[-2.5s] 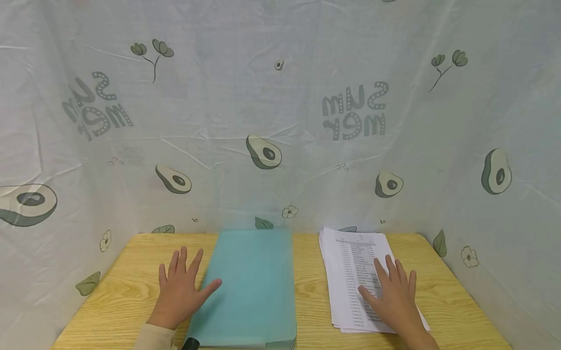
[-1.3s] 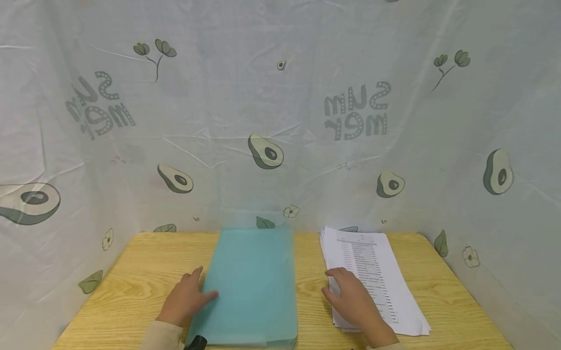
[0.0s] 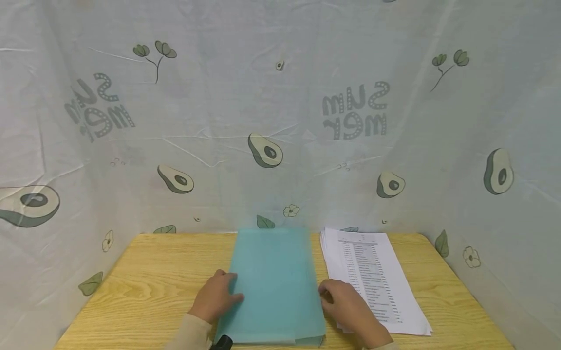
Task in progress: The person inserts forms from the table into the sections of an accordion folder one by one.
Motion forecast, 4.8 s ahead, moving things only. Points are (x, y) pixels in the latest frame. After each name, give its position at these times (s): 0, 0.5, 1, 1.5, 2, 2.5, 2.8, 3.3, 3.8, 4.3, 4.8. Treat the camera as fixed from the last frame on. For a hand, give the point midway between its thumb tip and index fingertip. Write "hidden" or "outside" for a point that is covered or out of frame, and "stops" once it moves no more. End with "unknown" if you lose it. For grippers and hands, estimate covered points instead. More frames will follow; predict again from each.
translucent blue accordion folder: (272, 284) (269, 280) (266, 278) stops
left hand: (245, 286) (284, 290) (310, 308) (292, 280) (292, 286) (295, 296) (280, 282) (254, 259) (249, 257) (252, 256) (256, 256)
right hand: (323, 297) (317, 286) (312, 284) (311, 301) (309, 307) (306, 308) (306, 308) (306, 308) (308, 305) (351, 283) (347, 292)

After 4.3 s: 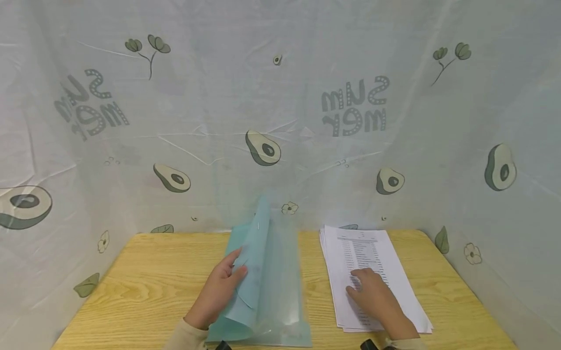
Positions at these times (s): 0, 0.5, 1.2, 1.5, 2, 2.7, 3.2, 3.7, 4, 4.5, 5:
white form with long gray table: (368, 275) (359, 277) (356, 275) (352, 275) (352, 271) (351, 262) (351, 261) (350, 260) stops
right hand: (352, 281) (347, 290) (392, 284) (392, 283) (391, 263) (391, 255) stops

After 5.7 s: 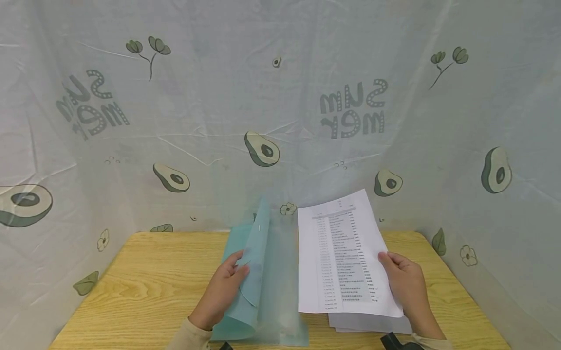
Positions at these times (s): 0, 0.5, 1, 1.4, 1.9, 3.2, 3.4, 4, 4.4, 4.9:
white form with long gray table: (344, 258) (333, 256) (318, 256) (314, 258) (308, 262) (289, 270) (289, 269) (285, 266) (276, 267) (273, 272)
right hand: (385, 252) (375, 251) (359, 249) (354, 251) (349, 253) (325, 266) (328, 272) (326, 264) (308, 269) (299, 268)

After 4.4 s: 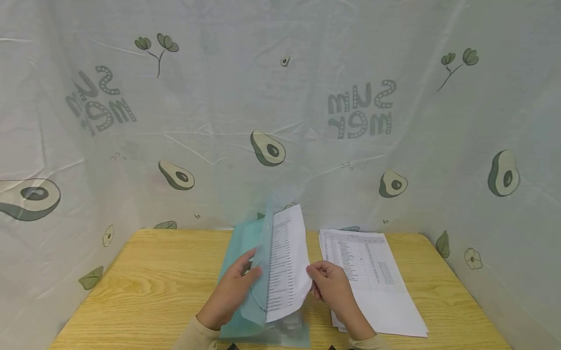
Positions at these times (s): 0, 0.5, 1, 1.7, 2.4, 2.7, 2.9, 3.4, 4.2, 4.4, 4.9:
white form with half-page table: (366, 278) (366, 278) (366, 278) (366, 278) (367, 281) (364, 282) (363, 282) (354, 279) (351, 277) (353, 277) (357, 276)
left hand: (266, 255) (265, 255) (266, 256) (260, 254) (257, 256) (253, 253) (256, 255) (257, 255) (254, 254) stops
right hand: (312, 269) (303, 268) (296, 268) (341, 270) (337, 290) (352, 280) (363, 281) (387, 281) (384, 280) (391, 279) (394, 265)

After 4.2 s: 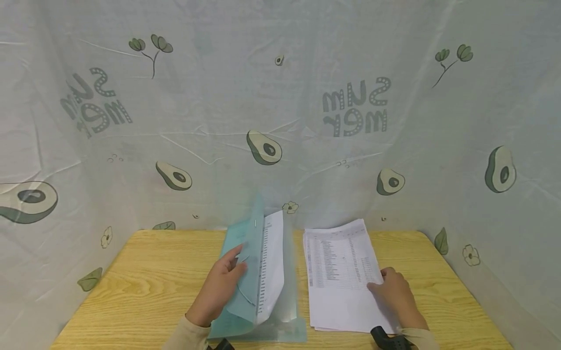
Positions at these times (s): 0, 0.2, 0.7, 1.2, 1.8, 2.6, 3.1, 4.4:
white form with half-page table: (345, 274) (346, 274) (350, 273) (345, 273) (351, 259) (343, 258) (343, 254) (306, 262)
right hand: (382, 279) (388, 277) (392, 263) (377, 264) (388, 253) (382, 253) (383, 251) (340, 256)

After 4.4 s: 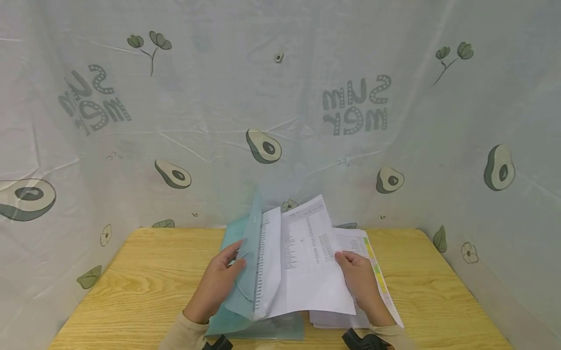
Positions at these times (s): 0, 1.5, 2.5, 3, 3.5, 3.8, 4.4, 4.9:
white form with half-page table: (306, 260) (288, 266) (284, 271) (284, 277) (280, 276) stops
form with colored edge markings: (352, 276) (352, 276) (352, 276) (352, 276) (352, 276) (344, 275) (339, 275) (327, 276)
right hand: (340, 253) (316, 280) (298, 280) (291, 287) (338, 271) (378, 268) (378, 280) (368, 278)

